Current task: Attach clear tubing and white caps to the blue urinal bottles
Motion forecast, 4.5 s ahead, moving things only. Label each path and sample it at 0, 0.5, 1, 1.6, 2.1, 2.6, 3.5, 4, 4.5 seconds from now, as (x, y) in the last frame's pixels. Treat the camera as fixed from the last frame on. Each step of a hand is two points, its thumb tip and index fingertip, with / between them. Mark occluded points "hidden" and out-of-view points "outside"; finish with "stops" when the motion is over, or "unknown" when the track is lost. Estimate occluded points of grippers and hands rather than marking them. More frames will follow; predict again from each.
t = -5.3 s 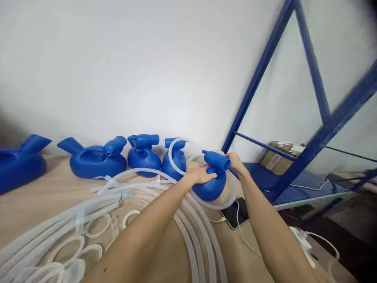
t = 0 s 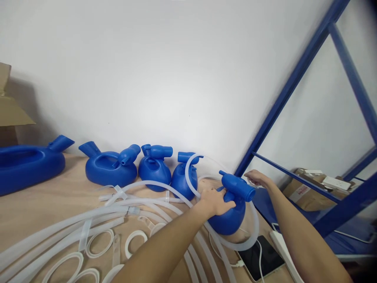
coil of clear tubing: (221, 202) (219, 197) (219, 197) (216, 195) (224, 186) (244, 179) (188, 132) outside outside
left hand: (236, 201)/(226, 188) (228, 202)/(223, 191) (232, 199)/(225, 187) (234, 200)/(225, 188) (236, 196)/(223, 183) (229, 214)/(217, 205) (160, 159)/(148, 160) outside unknown

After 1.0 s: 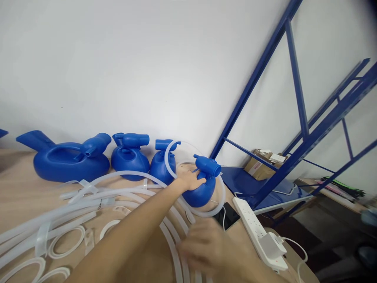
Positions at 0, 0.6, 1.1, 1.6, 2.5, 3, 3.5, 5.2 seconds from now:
coil of clear tubing: (195, 178) (194, 177) (201, 169) (216, 161) (160, 116) outside outside outside
white plastic ring: (110, 231) (110, 231) (110, 231) (110, 231) (110, 231) (110, 231) (110, 231) (100, 251)
left hand: (206, 179)/(201, 170) (208, 179)/(201, 171) (210, 176)/(199, 167) (203, 191)/(194, 185) (126, 144)/(113, 147) unknown
right hand: (181, 259)/(178, 258) (212, 181)/(214, 184) (230, 164)/(230, 169) (259, 152)/(256, 156) (230, 163)/(222, 153) (173, 251)/(180, 254) (153, 255)/(153, 244) (100, 272)/(103, 261)

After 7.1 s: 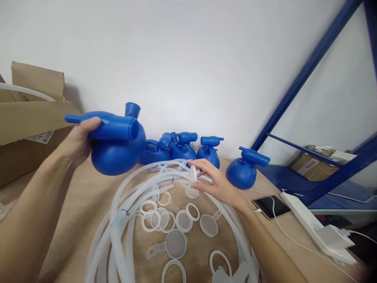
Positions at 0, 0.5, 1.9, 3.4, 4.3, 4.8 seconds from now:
blue urinal bottle: (142, 170) (171, 176) (167, 163) (158, 196) (174, 176) (165, 185)
blue funnel attachment: (138, 157) (175, 163) (170, 158) (178, 193) (123, 183) (112, 177)
white plastic ring: (193, 174) (204, 176) (198, 164) (187, 217) (119, 213) (114, 192)
right hand: (190, 184)/(185, 163) (192, 191)/(199, 155) (187, 174)/(187, 145) (172, 196)/(171, 162) (171, 191)/(181, 152) (166, 204)/(171, 162)

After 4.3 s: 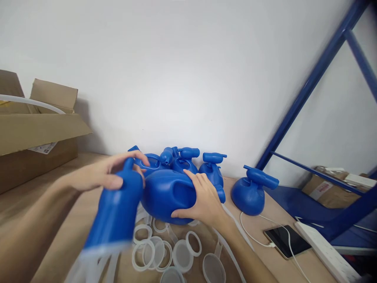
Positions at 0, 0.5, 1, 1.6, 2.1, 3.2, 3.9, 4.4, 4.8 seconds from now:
blue urinal bottle: (174, 197) (164, 206) (171, 195) (169, 207) (135, 197) hidden (133, 201) (143, 203) (153, 201)
blue funnel attachment: (117, 208) (107, 198) (101, 191) stops
white plastic ring: (106, 249) (106, 218) (106, 200) stops
white plastic ring: (193, 243) (193, 243) (193, 243) (193, 243) (192, 241) (210, 249) (210, 194) (214, 191) (224, 190)
right hand: (170, 215)/(183, 170) (163, 232)/(171, 180) (167, 218)/(180, 171) (165, 222)/(186, 162) (194, 255)/(188, 231) (207, 263)/(201, 240) (207, 210)/(213, 207) (208, 209)/(203, 177) (200, 201)/(220, 160)

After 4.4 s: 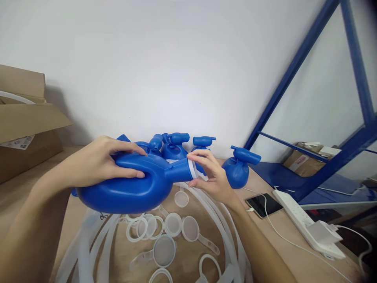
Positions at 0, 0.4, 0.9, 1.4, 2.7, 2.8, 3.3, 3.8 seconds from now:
blue urinal bottle: (127, 185) (137, 182) (164, 193) (172, 203) (181, 207) (183, 201) (182, 202) (182, 163)
white plastic ring: (193, 167) (200, 165) (215, 156) (222, 161) (214, 141) (218, 142) (216, 144) (185, 106)
left hand: (147, 173)/(146, 158) (154, 174)/(149, 158) (183, 175)/(169, 167) (194, 184)/(175, 176) (189, 167)/(175, 167) (192, 170)/(178, 166) (196, 177)/(184, 160) (197, 181)/(193, 155)
right hand: (188, 184)/(184, 157) (181, 178)/(197, 139) (205, 157)/(202, 139) (216, 158)/(210, 147) (214, 151)/(213, 140) (213, 154)/(215, 137) (205, 156)/(210, 137) (187, 177)/(193, 145)

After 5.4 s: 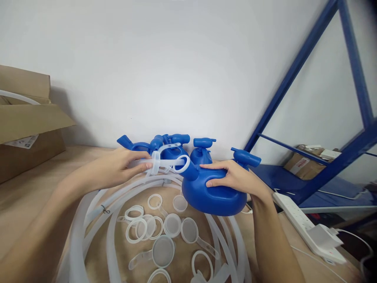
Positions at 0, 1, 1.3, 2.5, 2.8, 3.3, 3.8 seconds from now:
blue urinal bottle: (213, 191) (206, 197) (210, 197) (186, 204) (189, 203) (190, 200) (190, 199)
translucent white cap with strap: (156, 163) (175, 172) (176, 169) (169, 166) (168, 173) (169, 170) (169, 173)
left hand: (157, 164)/(150, 165) (186, 183)/(193, 154) (186, 186)/(191, 151) (174, 180)/(184, 163) (179, 178)/(172, 167) (175, 168)/(170, 171) (178, 173)/(171, 171)
right hand: (203, 183)/(196, 167) (199, 194)/(188, 171) (201, 192)/(194, 171) (180, 176)/(176, 168) (173, 179)/(172, 171) (177, 179)/(173, 171) (176, 178)/(174, 169)

